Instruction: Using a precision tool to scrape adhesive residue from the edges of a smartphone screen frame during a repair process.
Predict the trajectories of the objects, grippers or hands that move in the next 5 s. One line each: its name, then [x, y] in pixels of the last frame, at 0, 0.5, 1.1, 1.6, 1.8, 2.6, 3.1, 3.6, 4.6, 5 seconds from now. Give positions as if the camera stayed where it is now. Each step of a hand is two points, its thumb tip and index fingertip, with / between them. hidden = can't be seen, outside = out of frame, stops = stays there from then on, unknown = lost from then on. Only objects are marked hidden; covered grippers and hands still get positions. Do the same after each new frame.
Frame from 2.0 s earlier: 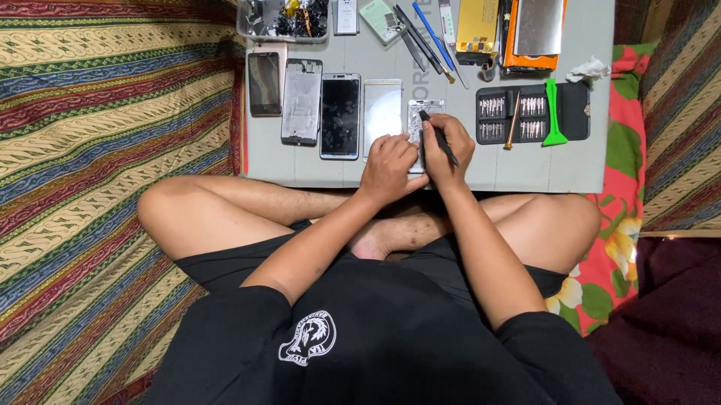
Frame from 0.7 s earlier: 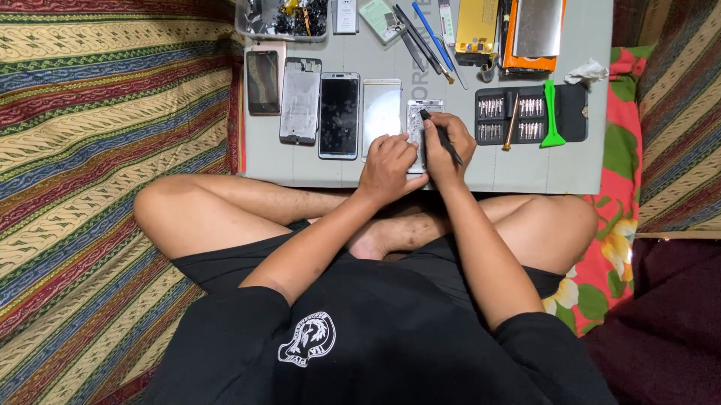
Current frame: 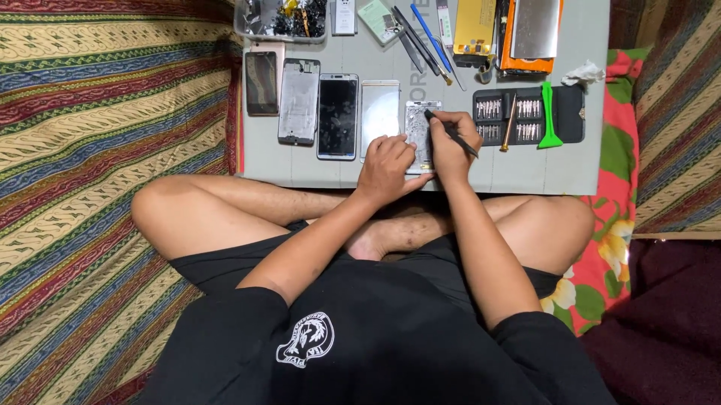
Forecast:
black pry tool (spudger): [451, 133] [461, 122] [472, 115] [468, 108] [464, 105] [467, 117] [466, 115] [464, 113] [460, 111] [466, 107]
right hand: [437, 121]/[438, 119] [440, 114]/[447, 114] [452, 107]/[455, 110] [448, 102]/[447, 105] [446, 100]/[447, 105] [446, 106]/[448, 112] [442, 108]/[444, 114] [441, 106]/[443, 111] [438, 107]/[439, 112] [446, 102]/[446, 107]

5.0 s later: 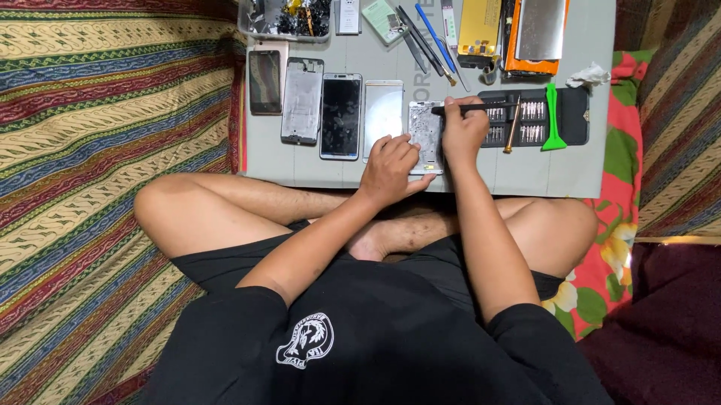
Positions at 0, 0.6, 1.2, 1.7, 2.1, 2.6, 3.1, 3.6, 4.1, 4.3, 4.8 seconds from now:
left hand: [434, 172]/[417, 155] [435, 173]/[418, 156] [436, 173]/[418, 154] [436, 171]/[418, 154] [436, 171]/[418, 153] [435, 169]/[417, 151] [434, 169]/[416, 152] [435, 167]/[414, 157] [435, 168]/[416, 150] [431, 166]/[419, 144] [417, 158]/[420, 154]
right hand: [451, 101]/[450, 107] [449, 104]/[447, 109] [443, 103]/[443, 108] [449, 101]/[449, 105] [439, 103]/[438, 108] [444, 102]/[442, 109] [451, 99]/[448, 105] [435, 109]/[436, 114] stops

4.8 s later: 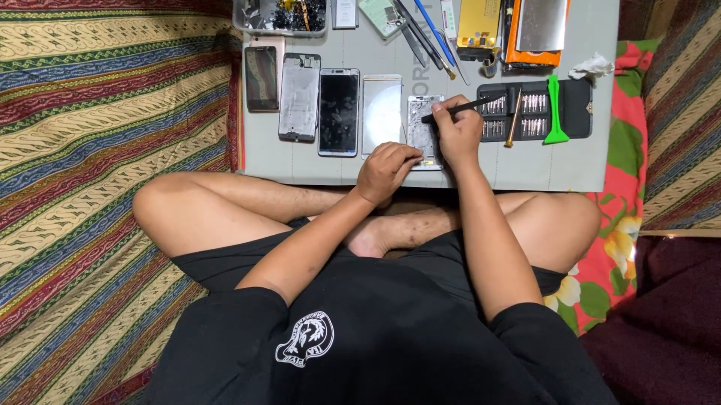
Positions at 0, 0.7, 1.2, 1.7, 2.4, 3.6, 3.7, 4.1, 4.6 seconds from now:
black pry tool (spudger): [461, 108] [461, 107] [462, 109] [462, 110] [461, 112] [459, 113] [459, 114] [457, 116] [459, 134]
left hand: [417, 157]/[420, 154] [420, 157]/[419, 155] [420, 157]/[424, 155] [422, 160]/[424, 157] [424, 161]/[417, 160] stops
right hand: [436, 106]/[437, 113] [436, 106]/[438, 112] [437, 108]/[438, 113] [437, 108]/[439, 115] [434, 112]/[437, 117] [432, 113]/[435, 119] [433, 113]/[435, 118] [429, 117]/[433, 120] [441, 125]/[438, 119]

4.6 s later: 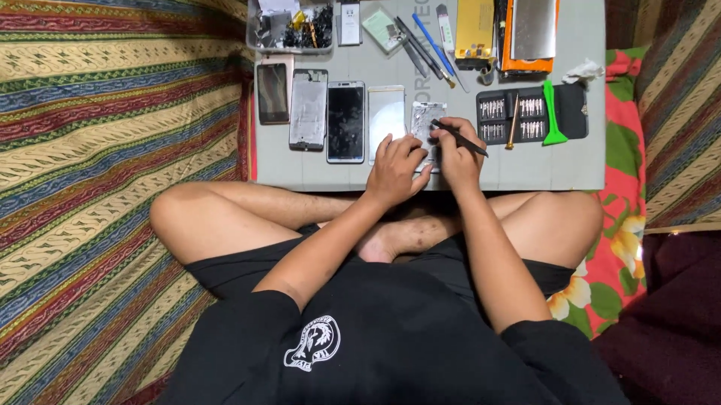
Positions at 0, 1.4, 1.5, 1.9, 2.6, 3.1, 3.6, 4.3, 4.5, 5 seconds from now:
black pry tool (spudger): [460, 138] [438, 148] [436, 147] [440, 150] [441, 146] [445, 143] [440, 146] stops
right hand: [442, 129]/[439, 124] [423, 134]/[421, 134] [422, 132]/[420, 132] [427, 133]/[425, 136] [427, 131]/[426, 132] [429, 129]/[428, 130] [424, 132]/[423, 134] stops

